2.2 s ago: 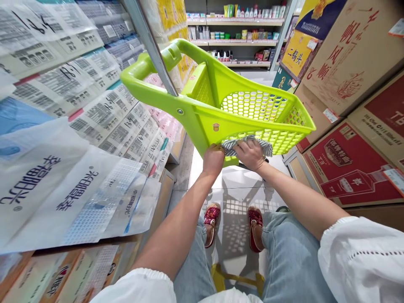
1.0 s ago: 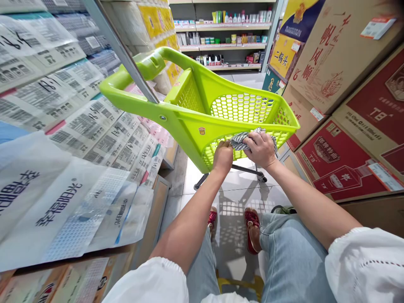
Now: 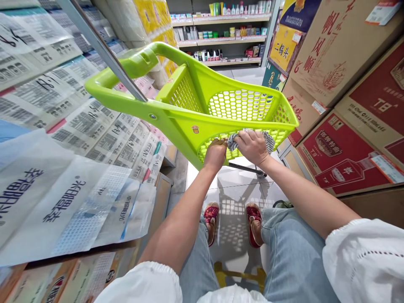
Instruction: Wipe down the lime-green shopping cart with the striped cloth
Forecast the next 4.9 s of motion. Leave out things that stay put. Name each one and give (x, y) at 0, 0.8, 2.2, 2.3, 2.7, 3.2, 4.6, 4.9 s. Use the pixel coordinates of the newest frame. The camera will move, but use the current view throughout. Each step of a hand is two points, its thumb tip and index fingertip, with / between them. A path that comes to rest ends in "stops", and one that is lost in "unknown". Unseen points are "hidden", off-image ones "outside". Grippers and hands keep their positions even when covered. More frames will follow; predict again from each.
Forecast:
lime-green shopping cart: (202, 109) (199, 109) (198, 112) (197, 111) (197, 110) (197, 111) (195, 112) (189, 109)
striped cloth: (250, 140) (251, 149) (250, 145) (250, 151) (252, 147) (249, 154) (238, 138) (228, 137)
right hand: (239, 142)/(235, 140) (235, 154)/(233, 153) (236, 150)/(234, 148) (236, 157)/(234, 156) (239, 146)/(236, 144) (238, 159)/(236, 158) (243, 140)/(243, 131) (234, 141)/(233, 132)

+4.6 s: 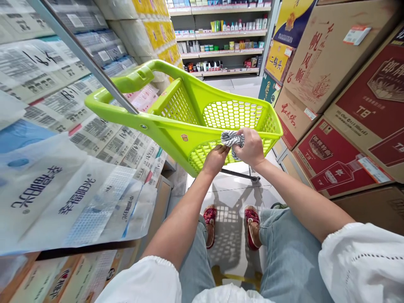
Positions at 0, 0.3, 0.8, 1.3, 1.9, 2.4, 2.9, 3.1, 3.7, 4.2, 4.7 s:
lime-green shopping cart: (194, 118) (190, 116) (186, 114) (185, 114) (184, 114) (182, 115) (180, 115) (179, 115) (177, 117) (173, 119) (178, 118)
striped cloth: (232, 141) (223, 140) (239, 151) (228, 140) (238, 155) (227, 141) (237, 154) (227, 139) (237, 154) (237, 141) (238, 144)
left hand: (226, 153)/(231, 148) (221, 152)/(223, 151) (216, 147)/(220, 144) (218, 146)/(221, 143) (216, 146)/(220, 142) (217, 146)/(220, 144) (215, 146)/(218, 141) (215, 146)/(218, 142) (214, 146)/(217, 142) (224, 150)/(227, 143) (228, 151)/(232, 146)
right hand: (237, 143)/(237, 135) (229, 144)/(228, 135) (229, 157)/(225, 154) (231, 143)/(228, 139) (227, 161)/(225, 159) (231, 146)/(228, 142) (227, 157)/(225, 155) (230, 142)/(227, 137) (229, 155)/(227, 154) (239, 144)/(240, 128) (240, 147)/(243, 130)

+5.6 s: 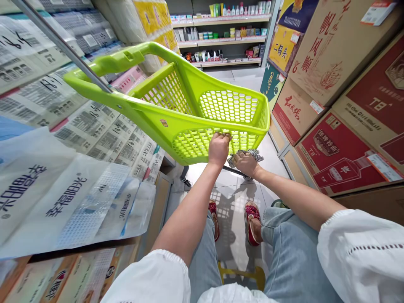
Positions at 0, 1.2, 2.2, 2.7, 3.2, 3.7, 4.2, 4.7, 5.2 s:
lime-green shopping cart: (179, 104) (175, 106) stops
striped cloth: (247, 157) (242, 135) (243, 130) (249, 150) (247, 144) (243, 116) (246, 124) (261, 128) (260, 128)
left hand: (233, 137)/(230, 139) (229, 136)/(228, 141) (229, 137)/(228, 142) (229, 137)/(228, 142) (228, 138)/(228, 143) (229, 132)/(230, 125) (230, 123)/(232, 124) (234, 124)/(233, 129) (232, 124)/(230, 131)
right hand: (235, 160)/(234, 159) (244, 139)/(240, 131) (245, 136)/(241, 128) (239, 152)/(236, 150) (240, 147)/(236, 142) (244, 120)/(244, 106) (245, 124)/(247, 118) (247, 123)/(250, 122) (260, 122)/(262, 125)

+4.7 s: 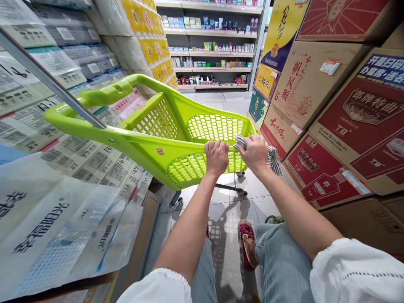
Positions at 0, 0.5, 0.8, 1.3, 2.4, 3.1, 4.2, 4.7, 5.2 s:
lime-green shopping cart: (173, 132) (173, 133) (173, 132) (173, 131) (199, 124) (209, 124) stops
striped cloth: (252, 150) (251, 149) (237, 151) (251, 155) (242, 160) (245, 173) (243, 169) (241, 177) (241, 169)
left hand: (228, 147)/(227, 151) (227, 147)/(225, 152) (226, 148)/(225, 153) (224, 147)/(221, 154) (232, 158)/(234, 160) (234, 157)/(233, 161) (233, 158)/(234, 161) stops
right hand: (240, 145)/(242, 144) (252, 144)/(253, 146) (232, 147)/(234, 147) (249, 149)/(252, 154) (241, 171)/(239, 162) (234, 179)/(228, 176) (233, 175)/(229, 172) (231, 182)/(226, 180) (231, 175)/(226, 173)

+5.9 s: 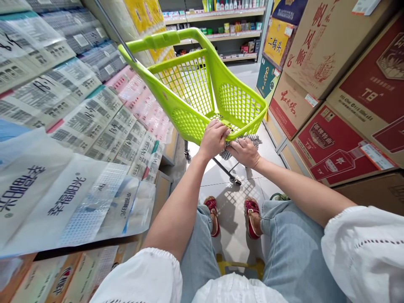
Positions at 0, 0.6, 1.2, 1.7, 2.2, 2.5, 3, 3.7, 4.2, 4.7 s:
striped cloth: (242, 144) (240, 150) (237, 145) (238, 138) (239, 152) (234, 139) (234, 144) (237, 142) (214, 128) (238, 119)
left hand: (229, 131)/(229, 137) (231, 135)/(224, 140) (227, 132)/(221, 141) (221, 132)/(215, 143) (220, 134)/(213, 144) (219, 134)/(211, 144) (218, 133)/(210, 144) (217, 133)/(211, 143) (212, 135)/(214, 140) (214, 133)/(212, 143)
right hand: (232, 152)/(226, 149) (236, 155)/(231, 153) (230, 153)/(226, 151) (229, 143)/(224, 141) (229, 158)/(225, 157) (226, 144)/(222, 142) (225, 152)/(220, 150) (227, 146)/(223, 144) (221, 133)/(219, 124) (238, 123)/(238, 120)

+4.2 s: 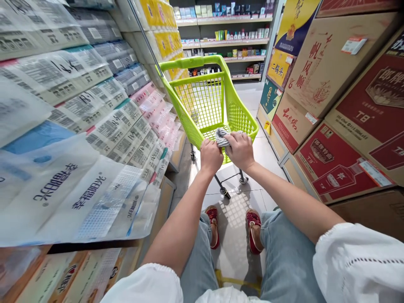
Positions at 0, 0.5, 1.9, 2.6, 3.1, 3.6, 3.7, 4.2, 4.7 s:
lime-green shopping cart: (213, 109) (211, 109) (217, 110) (218, 110) (217, 110) (218, 109) (218, 111) (219, 111) (221, 109)
striped cloth: (223, 139) (245, 132) (241, 138) (246, 135) (238, 138) (224, 141) (231, 140) (237, 140) (229, 150)
left hand: (222, 145)/(223, 149) (223, 143)/(221, 152) (218, 143)/(215, 151) (220, 143)/(217, 151) (221, 143)/(217, 151) (220, 144)/(219, 150) (220, 144)/(218, 150) (212, 147)/(216, 148) (221, 147)/(223, 150)
right hand: (230, 143)/(228, 136) (245, 136)/(245, 133) (240, 139)/(245, 138) (246, 138)/(249, 137) (240, 139)/(243, 139) (226, 145)/(229, 142) (234, 142)/(237, 140) (236, 145)/(240, 140) (232, 156)/(229, 149)

